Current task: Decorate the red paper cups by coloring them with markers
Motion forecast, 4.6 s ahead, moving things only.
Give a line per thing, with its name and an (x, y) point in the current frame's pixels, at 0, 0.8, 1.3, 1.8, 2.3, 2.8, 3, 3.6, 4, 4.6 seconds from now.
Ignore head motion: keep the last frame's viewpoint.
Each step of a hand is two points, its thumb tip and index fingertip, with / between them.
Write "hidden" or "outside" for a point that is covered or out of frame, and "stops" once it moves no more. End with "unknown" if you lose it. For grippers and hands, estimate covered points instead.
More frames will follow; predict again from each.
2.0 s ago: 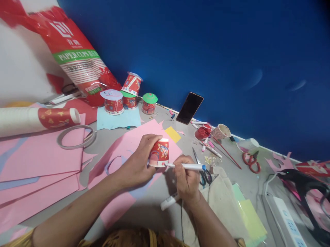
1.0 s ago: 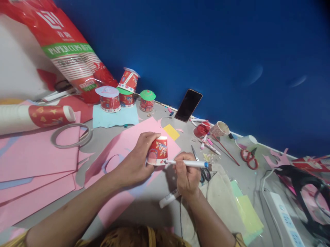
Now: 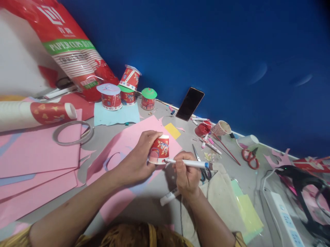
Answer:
left hand: (153, 157)/(163, 135) (156, 159)/(165, 135) (156, 159)/(165, 136) (153, 158)/(165, 136) (153, 148)/(161, 132) (153, 154)/(162, 133) (153, 154)/(162, 133) (152, 154)/(162, 133) (153, 155)/(163, 135) (154, 151)/(162, 134)

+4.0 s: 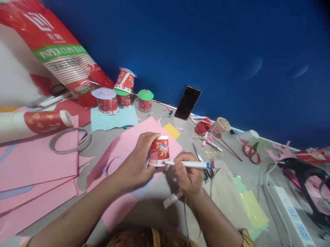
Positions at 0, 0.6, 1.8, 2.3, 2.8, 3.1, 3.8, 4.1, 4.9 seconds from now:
white marker with blue end: (188, 164) (194, 159) (194, 159) (194, 159) (192, 159) (192, 160) (194, 157) (193, 157) (197, 156)
left hand: (153, 157)/(162, 136) (154, 153)/(160, 135) (153, 157)/(158, 134) (154, 157)/(157, 134) (154, 158)/(158, 134) (153, 158)/(157, 134) (156, 163)/(158, 134) stops
right hand: (177, 160)/(172, 166) (184, 155)/(179, 161) (184, 155)/(179, 163) (182, 156)/(178, 163) (181, 156)/(178, 161) (181, 156)/(177, 161) (186, 153)/(180, 159) (185, 153)/(179, 160) (192, 150)/(183, 159)

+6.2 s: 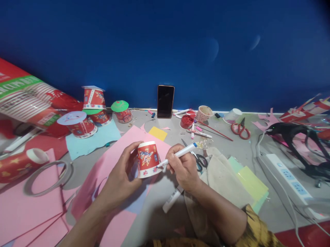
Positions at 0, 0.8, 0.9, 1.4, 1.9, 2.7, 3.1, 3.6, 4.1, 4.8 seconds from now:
red patterned paper cup without lid: (149, 159) (145, 154) (145, 155) (141, 160) (142, 162) (143, 163) (143, 163) (144, 162) (144, 161) (146, 159)
white marker with blue end: (177, 155) (174, 170) (173, 170) (173, 173) (174, 171) (171, 172) (172, 171) (171, 170) (178, 160) (180, 160)
left hand: (149, 173)/(142, 145) (148, 171)/(138, 142) (148, 174)/(137, 141) (150, 173)/(137, 143) (151, 172)/(141, 144) (151, 173)/(143, 145) (151, 172)/(142, 145) (151, 172)/(142, 146) (151, 172)/(142, 144) (146, 173)/(140, 144)
right hand: (169, 152)/(166, 163) (164, 162)/(162, 160) (165, 162)/(162, 161) (162, 170)/(154, 166) (161, 171)/(160, 173) (158, 172)/(157, 177) (159, 170)/(158, 175) (158, 170)/(157, 176) (167, 160)/(166, 166) (170, 160)/(168, 167)

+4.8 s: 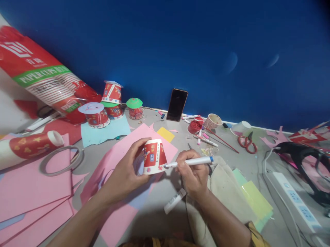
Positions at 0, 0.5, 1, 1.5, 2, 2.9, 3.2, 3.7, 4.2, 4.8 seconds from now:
right hand: (179, 160)/(176, 167) (177, 162)/(175, 168) (177, 161)/(175, 168) (177, 161)/(175, 168) (173, 164)/(172, 170) (173, 163)/(173, 169) (175, 162)/(174, 168) (178, 158)/(177, 166) stops

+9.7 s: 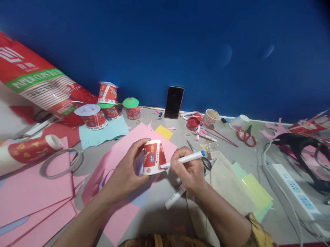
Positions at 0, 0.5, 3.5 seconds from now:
red patterned paper cup without lid: (154, 157) (152, 157) (158, 142)
white marker with blue end: (183, 160) (180, 162) (178, 153)
right hand: (169, 159)/(172, 166) (167, 165)/(168, 167) (173, 155)/(170, 152)

